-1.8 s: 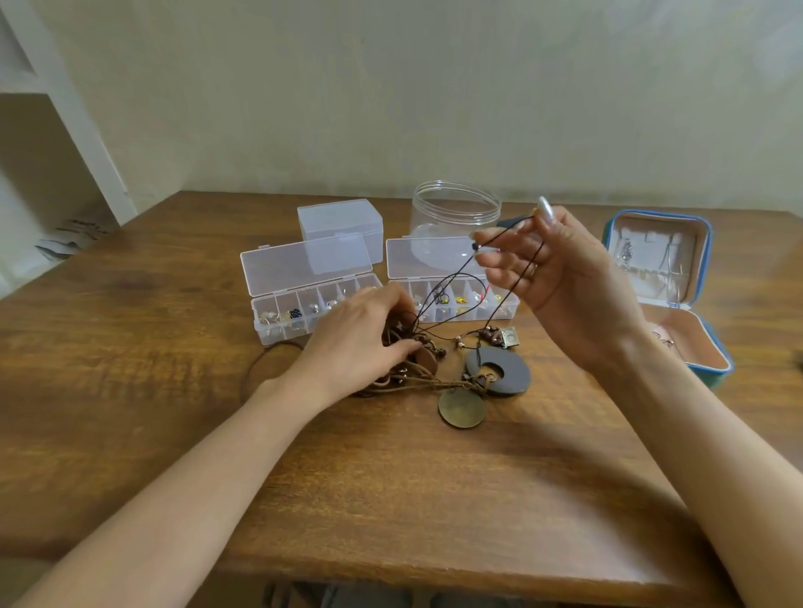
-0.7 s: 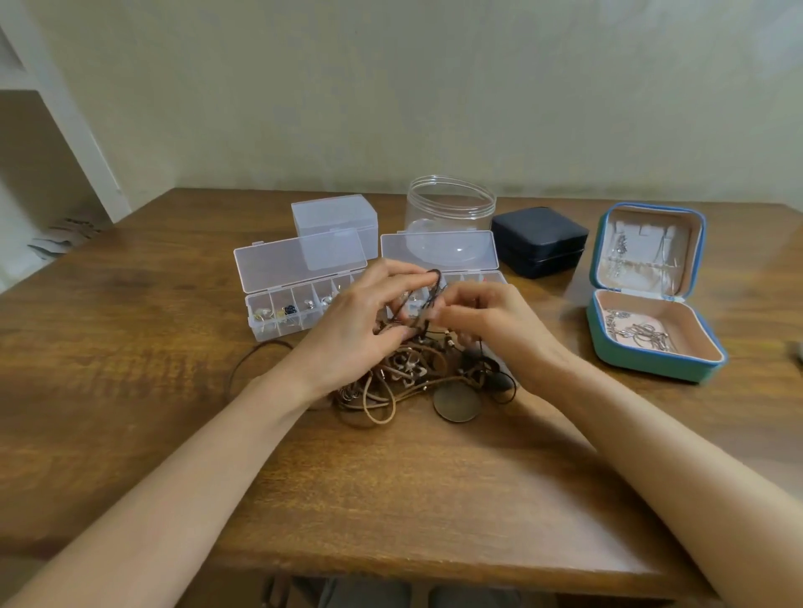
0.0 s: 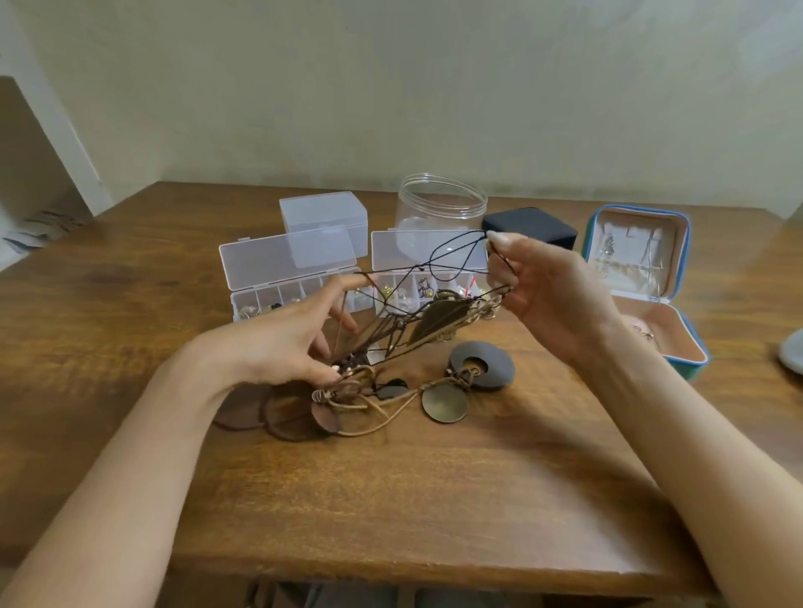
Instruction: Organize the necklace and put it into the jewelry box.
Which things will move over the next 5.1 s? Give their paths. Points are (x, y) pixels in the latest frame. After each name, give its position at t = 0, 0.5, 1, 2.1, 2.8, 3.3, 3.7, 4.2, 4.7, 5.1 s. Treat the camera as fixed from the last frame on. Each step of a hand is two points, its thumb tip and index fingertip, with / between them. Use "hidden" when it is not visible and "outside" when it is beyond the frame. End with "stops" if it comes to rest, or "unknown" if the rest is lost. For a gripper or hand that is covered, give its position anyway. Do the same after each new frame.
tangled bunch of cord necklaces: (395, 351) (388, 384) (367, 381) (395, 397) (355, 376) (349, 378) (345, 384) (347, 384) (357, 392) (414, 393)
black cord necklace with silver flower pendant: (467, 286) (454, 334) (458, 325) (445, 369) (403, 374) (394, 376) (540, 198) (724, 158) (575, 192) (537, 312)
black jewelry box: (531, 228) (531, 228) (531, 228) (531, 228) (531, 228) (531, 228) (531, 228) (531, 228) (531, 228) (555, 229)
left hand: (345, 378)/(384, 285) (360, 425)/(384, 279) (285, 396)/(341, 336) (399, 368)/(394, 351) (313, 279)/(325, 299) (321, 280)/(330, 299) (302, 274)/(326, 294) (274, 266)/(294, 298) (361, 327)/(332, 341) (554, 258)/(518, 199)
right hand: (490, 244)/(490, 255) (449, 278)/(442, 298) (504, 228)/(506, 261) (477, 360)/(483, 352) (588, 173)/(594, 179) (388, 390)/(403, 368) (537, 205)/(540, 215) (726, 146)/(727, 182) (564, 199)/(596, 198) (534, 305)/(513, 306)

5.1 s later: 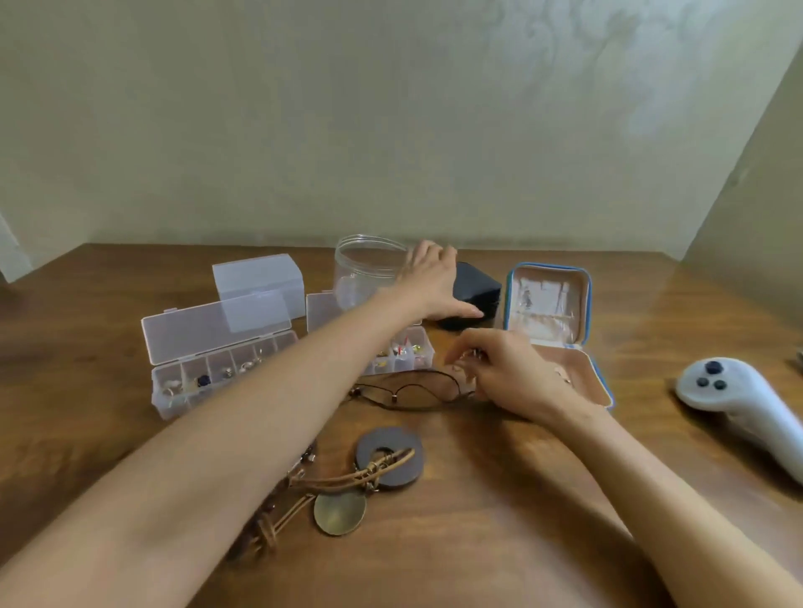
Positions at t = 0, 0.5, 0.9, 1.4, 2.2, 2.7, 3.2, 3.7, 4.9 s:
black cord necklace with silver flower pendant: (469, 366) (509, 360) (535, 375) (562, 345) (549, 282) (491, 292) (476, 353) (493, 382) (476, 372)
black jewelry box: (472, 293) (478, 314) (482, 336) (490, 329) (487, 331) (511, 356) stops
teal jewelry box with blue trim: (552, 336) (575, 333) (592, 339) (571, 318) (598, 316) stops
left hand: (483, 312)/(449, 257) (491, 347)/(454, 274) (502, 308)/(481, 284) (475, 262)/(462, 263) (467, 262)/(454, 241) (491, 299)/(500, 317) (455, 168)/(472, 192) (498, 295)/(503, 310) (470, 315)/(467, 333)
right hand: (466, 360)/(447, 362) (512, 356)/(489, 324) (537, 378)/(509, 357) (552, 340)/(538, 326) (533, 296)/(526, 266) (492, 296)/(490, 283) (470, 350)/(462, 346) (515, 343)/(483, 321) (499, 371)/(498, 385)

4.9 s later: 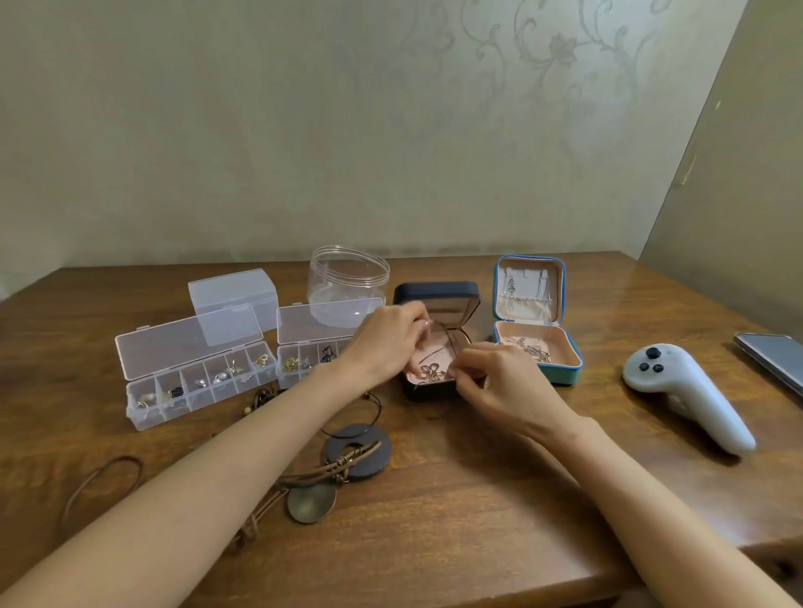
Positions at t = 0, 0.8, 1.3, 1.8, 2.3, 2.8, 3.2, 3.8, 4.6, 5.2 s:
black cord necklace with silver flower pendant: (434, 370) (439, 391) (467, 378) (466, 375) (431, 386) (433, 387) (432, 386) (433, 385) (436, 386) (431, 395)
black jewelry box: (437, 338) (437, 338) (432, 347) (431, 347) (441, 356) (441, 356) (441, 356) (441, 356) (427, 353) (436, 360)
left hand: (427, 317)/(425, 335) (442, 347)/(444, 363) (459, 389)/(463, 390) (461, 388)/(473, 385) (428, 311)/(439, 309) (414, 314)/(414, 308) (414, 307)/(413, 309) (416, 315)/(406, 304) (399, 280)/(388, 286) (394, 291)/(395, 281)
right hand: (454, 368)/(454, 380) (475, 340)/(473, 327) (457, 334)/(457, 333) (454, 328)/(456, 330) (430, 278)/(442, 287) (429, 338)/(426, 329) (424, 323)/(429, 323) (423, 302)/(424, 310) (419, 284)/(422, 288) (416, 310)/(420, 318)

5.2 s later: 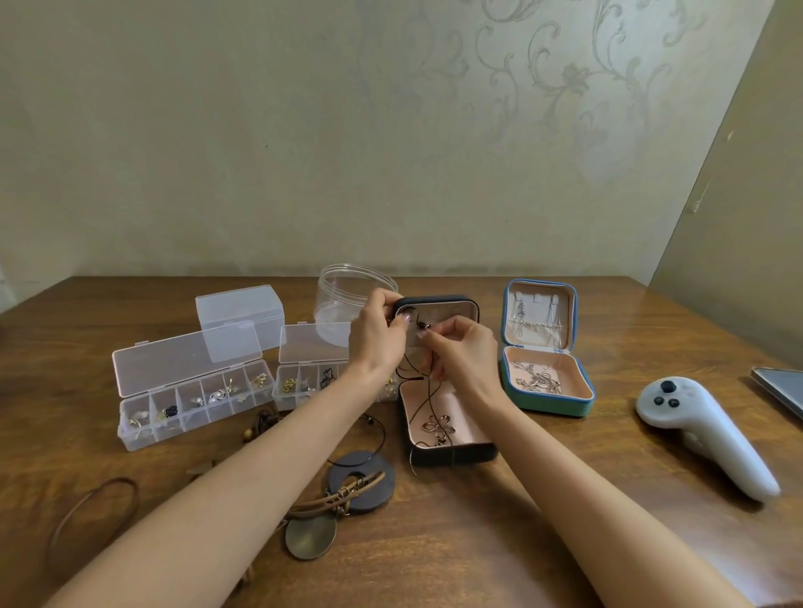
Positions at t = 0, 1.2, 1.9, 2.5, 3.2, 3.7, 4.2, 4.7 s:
tangled bunch of cord necklaces: (301, 508) (301, 508) (301, 508) (301, 508) (172, 539) (154, 532) (208, 506) (214, 480)
black jewelry box: (444, 386) (444, 379) (445, 383) (412, 424) stops
left hand: (403, 313)/(405, 302) (415, 327)/(405, 305) (418, 333)/(416, 309) (345, 375)/(337, 365) (261, 471)/(247, 428) (319, 389)/(324, 396) (312, 440)/(314, 397) (272, 419)/(284, 396)
right hand: (424, 334)/(428, 341) (430, 370)/(426, 377) (441, 354)/(439, 351) (453, 414)/(429, 419) (339, 399)/(335, 399) (343, 313)/(337, 317) (393, 276)/(394, 281) (411, 281)/(407, 282)

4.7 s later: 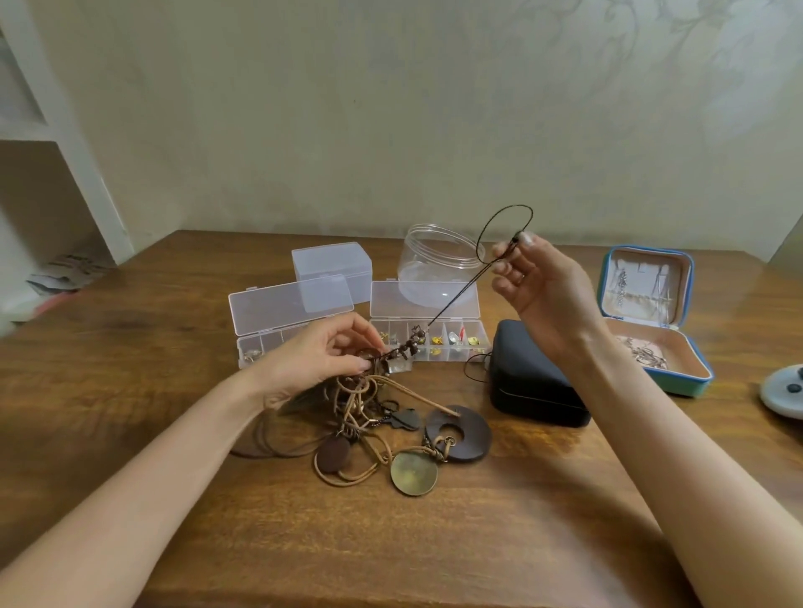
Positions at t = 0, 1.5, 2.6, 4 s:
tangled bunch of cord necklaces: (376, 404) (367, 397) (345, 398) (374, 401)
left hand: (371, 367)/(382, 347) (355, 343)/(360, 315) (309, 324)/(322, 307) (407, 354)/(426, 339)
right hand: (517, 239)/(513, 239) (427, 312)/(436, 314) (444, 325)/(449, 324) (357, 270)/(366, 265)

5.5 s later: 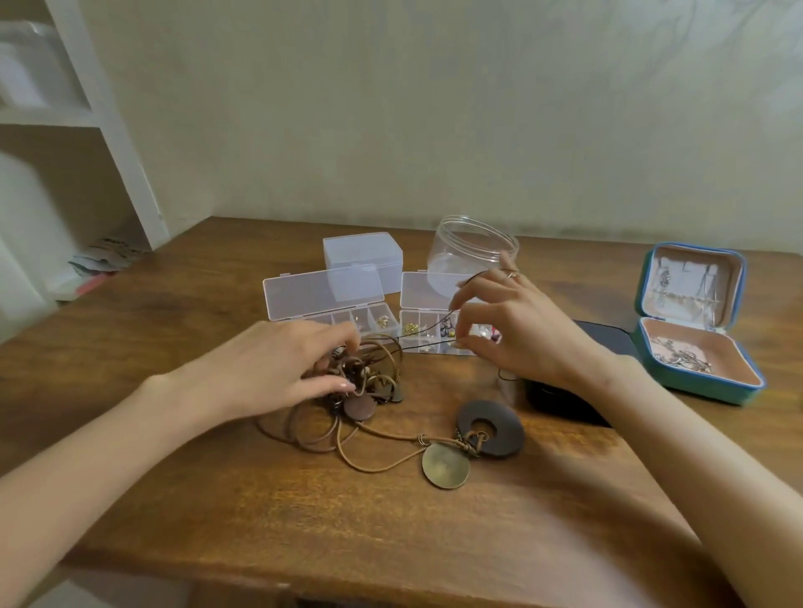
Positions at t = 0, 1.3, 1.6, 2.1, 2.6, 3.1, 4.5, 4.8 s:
tangled bunch of cord necklaces: (376, 395) (405, 398) (399, 399) (403, 382) (396, 369) (378, 384) (359, 395) (379, 388)
black jewelry box: (580, 376) (596, 353) (588, 351) (578, 362) stops
left hand: (355, 385)/(361, 345) (390, 342)/(389, 363) (378, 349)/(383, 367) (363, 306)/(368, 323) (345, 311)/(353, 304) (325, 345)/(337, 333) (435, 328)/(434, 326) (429, 336)/(431, 337)
right hand: (456, 341)/(462, 341) (537, 384)/(520, 305) (558, 363)/(532, 299) (514, 352)/(504, 321) (439, 330)/(445, 339) (421, 376)/(415, 375) (450, 241)/(442, 254) (575, 186)/(572, 186)

